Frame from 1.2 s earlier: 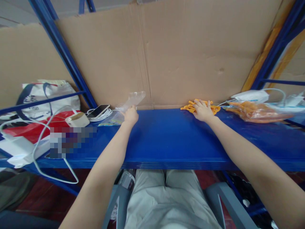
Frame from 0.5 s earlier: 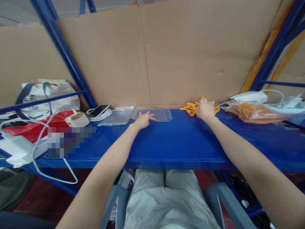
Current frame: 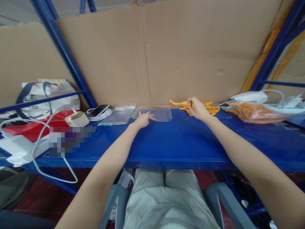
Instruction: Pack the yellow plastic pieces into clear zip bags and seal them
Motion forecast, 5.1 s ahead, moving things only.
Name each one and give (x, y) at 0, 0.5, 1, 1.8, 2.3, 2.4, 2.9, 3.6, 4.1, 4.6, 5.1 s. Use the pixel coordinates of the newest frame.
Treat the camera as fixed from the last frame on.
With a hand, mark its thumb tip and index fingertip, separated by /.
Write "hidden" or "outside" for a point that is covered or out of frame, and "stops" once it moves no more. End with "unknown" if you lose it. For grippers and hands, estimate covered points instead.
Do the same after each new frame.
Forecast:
clear zip bag: (153, 115) (153, 115) (149, 115) (148, 115) (148, 115) (148, 115) (148, 115) (155, 115) (157, 115) (160, 117) (164, 118)
yellow T-shaped plastic piece: (181, 104) (178, 115) (178, 117) (176, 114) (176, 113) (175, 113) (175, 114) (176, 115) (174, 117) (168, 118) (166, 120)
left hand: (145, 122)/(157, 120) (144, 121)/(154, 121) (160, 120)/(165, 117) (164, 122)/(164, 122) (164, 122)/(163, 122) (163, 122)/(163, 122) (162, 122)/(162, 124) (168, 123)/(172, 122) (168, 122)/(174, 119) (145, 116)/(138, 112) (147, 119)/(150, 115)
right hand: (189, 106)/(185, 103) (184, 116)/(179, 111) (185, 121)/(183, 119) (182, 116)/(180, 113) (182, 115)/(180, 111) (182, 115)/(180, 111) (181, 115)/(179, 112) (179, 116)/(177, 113) (176, 120)/(176, 118) (174, 119)/(175, 118) (173, 122)/(173, 120)

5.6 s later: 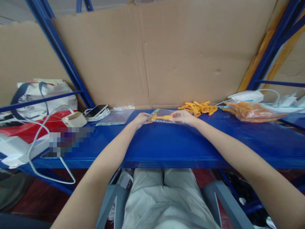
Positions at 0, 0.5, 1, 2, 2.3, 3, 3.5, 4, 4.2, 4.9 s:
clear zip bag: (164, 116) (164, 118) (165, 119) (157, 116) (158, 117) (158, 117) (155, 117) (159, 119) (162, 120) (167, 121)
yellow T-shaped plastic piece: (162, 118) (161, 120) (157, 122) (151, 119) (151, 121) (151, 121) (150, 121) (152, 123) (154, 124) (158, 124)
yellow T-shaped plastic piece: hidden hidden hidden hidden hidden (185, 109) (180, 113) (167, 118) (166, 117) (162, 117)
left hand: (150, 120)/(151, 115) (151, 118)/(153, 114) (152, 117)/(152, 113) (147, 117)/(149, 116) (148, 117)/(151, 115) (145, 119)/(149, 115) (145, 119)/(148, 115) (147, 119)/(152, 114) (149, 120)/(154, 114) (152, 117)/(157, 111)
right hand: (169, 120)/(170, 118) (169, 124)/(169, 120) (170, 123)/(167, 120) (185, 113)/(188, 109) (186, 113)/(189, 111) (191, 104)/(191, 104) (187, 110)/(186, 108) (174, 120)/(173, 119) (173, 119)/(171, 118) (168, 120)/(167, 117)

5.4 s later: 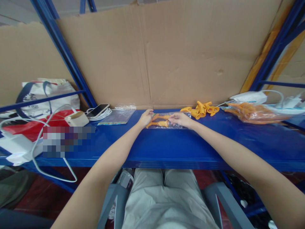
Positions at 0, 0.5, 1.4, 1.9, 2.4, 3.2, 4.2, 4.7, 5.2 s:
clear zip bag: (167, 120) (167, 121) (167, 120) (167, 120) (165, 121) (154, 117) (155, 118) (161, 121) hidden
yellow T-shaped plastic piece: (158, 123) (159, 125) (159, 125) (159, 124) (158, 126) (146, 121) (147, 122) (153, 124) hidden
yellow T-shaped plastic piece: (163, 117) (163, 117) (164, 116) (163, 116) (161, 116) (149, 113) (150, 114) (157, 115) hidden
yellow T-shaped plastic piece: hidden hidden hidden hidden hidden (188, 116) (177, 116) (172, 119) (174, 119)
left hand: (151, 116)/(154, 111) (151, 117)/(155, 112) (150, 118)/(155, 113) (152, 118)/(157, 114) (152, 119)/(157, 119) (142, 119)/(143, 115) (142, 119)/(145, 116) (148, 121)/(152, 118) unknown
right hand: (167, 121)/(168, 121) (170, 120)/(170, 120) (172, 119)/(170, 115) (170, 120)/(169, 117) (167, 125)/(165, 124) (188, 109)/(188, 112) (180, 116)/(179, 117) (174, 120)/(174, 121) (180, 122)/(182, 124)

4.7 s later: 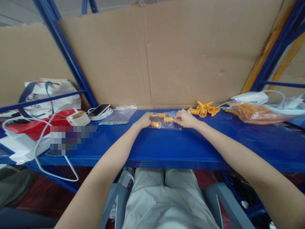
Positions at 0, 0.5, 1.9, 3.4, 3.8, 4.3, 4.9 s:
yellow T-shaped plastic piece: (173, 120) (175, 119) (173, 118) (163, 119) stops
right hand: (175, 120)/(175, 121) (181, 122)/(182, 124) (179, 119)/(180, 119) (172, 120)/(170, 118) (175, 121)/(172, 120) (170, 123)/(168, 125) (168, 123)/(164, 122)

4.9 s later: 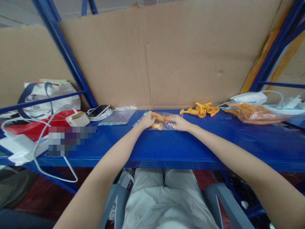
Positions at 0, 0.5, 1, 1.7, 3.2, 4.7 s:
yellow T-shaped plastic piece: (157, 115) (156, 116) (154, 115) (150, 114) (156, 116) (156, 115)
yellow T-shaped plastic piece: (189, 111) (189, 111) (189, 111) (189, 109) (174, 120) (161, 122)
left hand: (154, 117)/(154, 117) (154, 117)/(153, 120) (153, 117)/(152, 118) (150, 117)/(149, 119) (152, 113)/(152, 112) (150, 116)/(151, 111)
right hand: (168, 123)/(163, 123) (169, 122)/(165, 118) (193, 113)/(191, 110) (185, 104)/(188, 96) (179, 120)/(177, 121) (170, 124)/(165, 121)

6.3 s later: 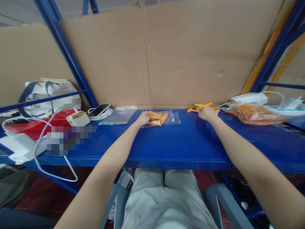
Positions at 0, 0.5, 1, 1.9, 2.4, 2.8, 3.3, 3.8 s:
clear zip bag: (160, 118) (159, 118) (158, 118) (165, 120) stops
yellow T-shaped plastic piece: (153, 123) (152, 123) (152, 123) (157, 124) (160, 125) stops
yellow T-shaped plastic piece: (153, 114) (152, 114) (151, 114) (158, 115) (161, 116) stops
yellow T-shaped plastic piece: (158, 116) (157, 116) (156, 116) (162, 118) stops
yellow T-shaped plastic piece: (157, 118) (157, 118) (156, 118) (161, 119) (164, 121) stops
yellow T-shaped plastic piece: (201, 113) (190, 116) (188, 117) (177, 117) (171, 118) (170, 121) (168, 120) (167, 119)
right hand: (199, 111)/(198, 111) (193, 113)/(188, 110) (192, 117)/(190, 116) (179, 118)/(179, 118) (173, 121)/(174, 120) (174, 117)/(171, 115) (173, 119)/(173, 119) (173, 120)/(173, 119)

